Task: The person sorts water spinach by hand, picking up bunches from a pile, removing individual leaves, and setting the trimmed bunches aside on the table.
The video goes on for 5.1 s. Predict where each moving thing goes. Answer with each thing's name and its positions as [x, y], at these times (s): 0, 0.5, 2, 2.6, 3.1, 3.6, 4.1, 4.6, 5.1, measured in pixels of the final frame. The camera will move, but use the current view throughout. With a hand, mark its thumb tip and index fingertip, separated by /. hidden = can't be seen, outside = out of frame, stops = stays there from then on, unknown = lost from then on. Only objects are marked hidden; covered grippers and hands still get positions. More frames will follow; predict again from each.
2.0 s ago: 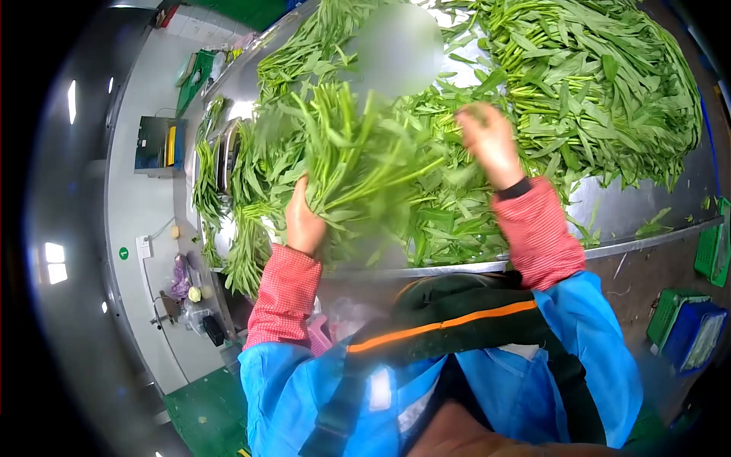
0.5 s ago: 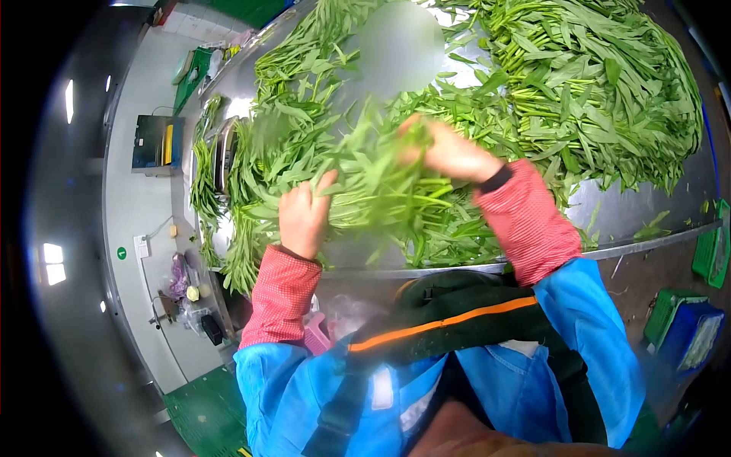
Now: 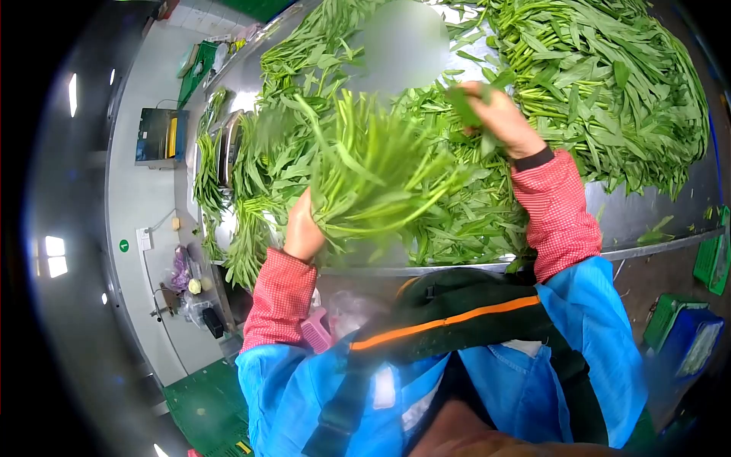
bunch of water spinach: [368, 177] [355, 187] [346, 210] [345, 211] [332, 216] [324, 176] [323, 162] [334, 148] [352, 179]
left hand: [340, 213]/[327, 185] [342, 226]/[340, 198] [329, 249]/[329, 227] [328, 227]/[331, 212] [323, 228]/[329, 218] [329, 183]/[333, 160] [284, 172]/[302, 146] [299, 169]/[310, 138] [315, 180]/[329, 147]
right hand: [459, 105]/[454, 90] [460, 98]/[456, 93] [443, 140]/[440, 134] [412, 160]/[407, 124] [447, 126]/[435, 133] [385, 229]/[380, 194] [478, 134]/[475, 135] [389, 137]/[400, 130] [407, 142]/[421, 124]

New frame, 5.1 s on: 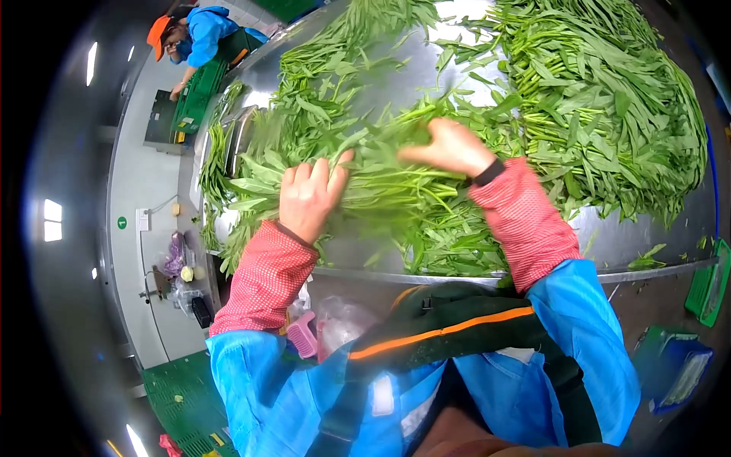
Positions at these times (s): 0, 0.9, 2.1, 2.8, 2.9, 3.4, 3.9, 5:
bunch of water spinach: [360, 181] [368, 187] [369, 188] [366, 198] [349, 199] [347, 203] [354, 213] [352, 181]
left hand: [325, 177]/[343, 148] [337, 178]/[360, 151] [326, 217]/[322, 185] [339, 225]/[335, 198] [331, 226]/[329, 204] [336, 234]/[333, 202] [338, 242]/[336, 207] [306, 199]/[318, 168]
right hand: [415, 152]/[429, 137] [405, 152]/[403, 127] [424, 138]/[416, 123] [449, 107]/[452, 105] [500, 89]/[494, 86] [408, 154]/[418, 120] [400, 132]/[405, 122] [412, 146]/[406, 137]

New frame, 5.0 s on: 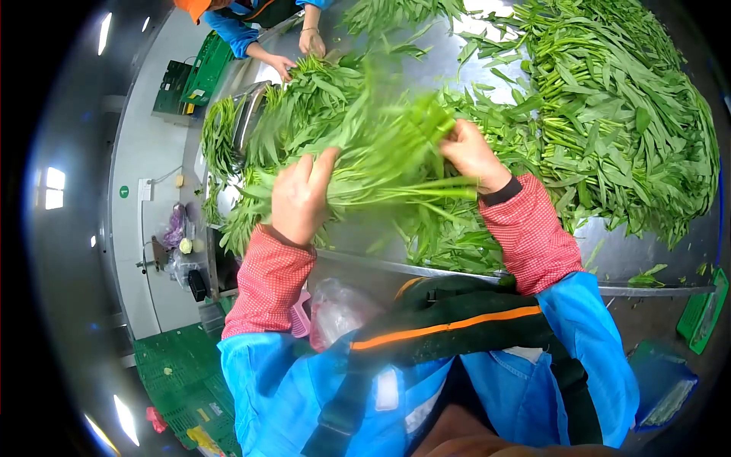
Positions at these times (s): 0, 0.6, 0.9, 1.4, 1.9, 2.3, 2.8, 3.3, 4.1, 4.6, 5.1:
bunch of water spinach: [365, 166] [346, 161] [351, 169] [346, 165] [333, 172] [344, 164] [344, 157] [334, 188] [361, 231] [369, 234] [368, 232]
left hand: [316, 180]/[332, 149] [317, 164]/[334, 138] [323, 173]/[341, 144] [305, 176]/[318, 146] [292, 186]/[303, 157] [306, 186]/[315, 154] [302, 187]/[311, 153] [315, 201]/[326, 195] [346, 260]/[362, 249] [342, 275]/[372, 253] [337, 274]/[359, 258]
right hand: [431, 136]/[425, 126] [410, 137]/[420, 120] [430, 136]/[426, 127] [433, 137]/[437, 145] [476, 133]/[473, 142] [424, 158]/[428, 174] [404, 183]/[400, 195] [478, 142]/[466, 145] [406, 187]/[421, 150] [480, 104]/[471, 108] [467, 94]/[461, 96]

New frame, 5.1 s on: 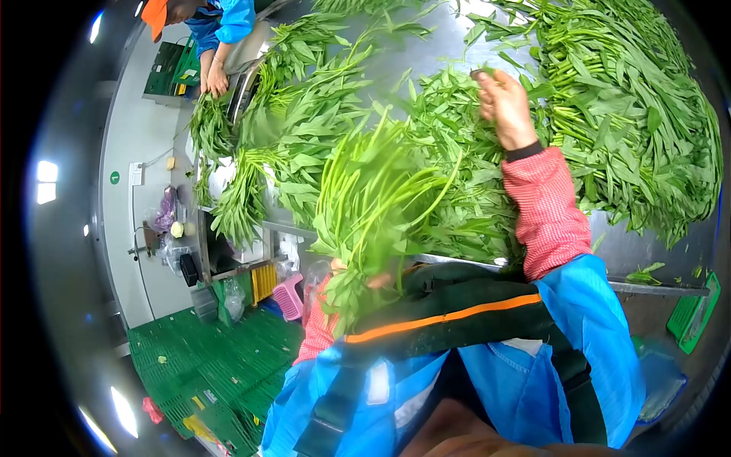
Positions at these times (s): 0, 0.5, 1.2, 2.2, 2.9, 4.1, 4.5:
bunch of water spinach: [368, 217] [358, 209] [344, 215] [383, 215] [398, 219] [352, 215] [354, 209]
left hand: [335, 261]/[358, 244] [337, 242]/[345, 246] [329, 249]/[346, 241] [372, 255]/[381, 236] [380, 265]/[388, 229] [328, 248]/[359, 213] [330, 248]/[364, 217]
right hand: [479, 75]/[472, 77] [415, 165]/[412, 123] [484, 114]/[484, 128] [422, 167]/[425, 159] [418, 140]/[425, 137] [451, 157]/[446, 178] [482, 124]/[490, 140]

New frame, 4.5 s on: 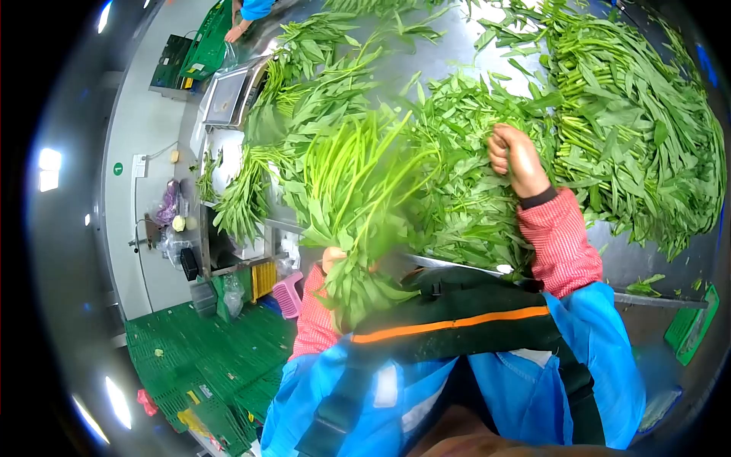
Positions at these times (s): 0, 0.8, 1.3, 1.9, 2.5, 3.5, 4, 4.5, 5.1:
bunch of water spinach: [360, 211] [436, 188] [418, 198] [400, 159] [409, 122] [276, 145] [252, 148] [256, 146] [176, 107]
left hand: [334, 250]/[369, 220] [431, 252]/[432, 197] [375, 208]/[391, 167] [419, 224]/[399, 178] [431, 210]/[406, 142] [269, 151]/[270, 131] [255, 151]/[253, 133] [251, 157]/[252, 137] [180, 110]/[173, 105]
right hand: [491, 131]/[499, 148] [471, 123]/[421, 125] [437, 143]/[417, 133] [431, 108]/[421, 59] [476, 19]/outside [345, 59]/[348, 56] [284, 124]/[289, 105] [290, 105]/[292, 105] [331, 136]/[333, 141]

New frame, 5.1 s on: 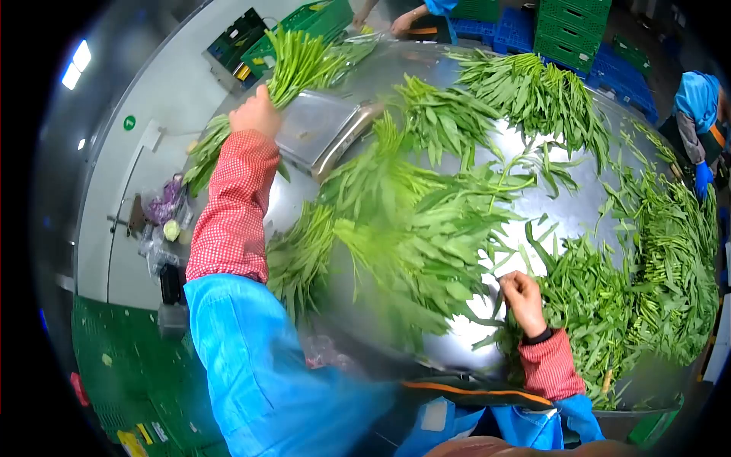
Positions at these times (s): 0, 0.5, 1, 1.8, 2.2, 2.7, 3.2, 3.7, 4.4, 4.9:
bunch of water spinach: [263, 103] [308, 125] [314, 155] stops
bunch of water spinach: hidden hidden hidden [704, 273] [694, 267] [688, 248] [702, 231] [696, 252] [698, 249] [722, 242]
left hand: [270, 113]/[262, 99] [332, 129]/[299, 118] [447, 210]/[452, 176] [587, 393]/[590, 369] [597, 385]/[601, 365] [595, 381]/[600, 362] [637, 363]/[642, 341] [693, 250]/[696, 250] [706, 259]/[703, 244] [696, 282]/[690, 250]
right hand: [503, 281]/[503, 286] [493, 276]/[492, 279] [520, 314]/[525, 303] [688, 277]/[702, 250] [680, 283]/[689, 257] [680, 263]/[686, 236] [712, 248]/[711, 227] [694, 281]/[703, 259] [697, 275]/[702, 223] [728, 240]/outside

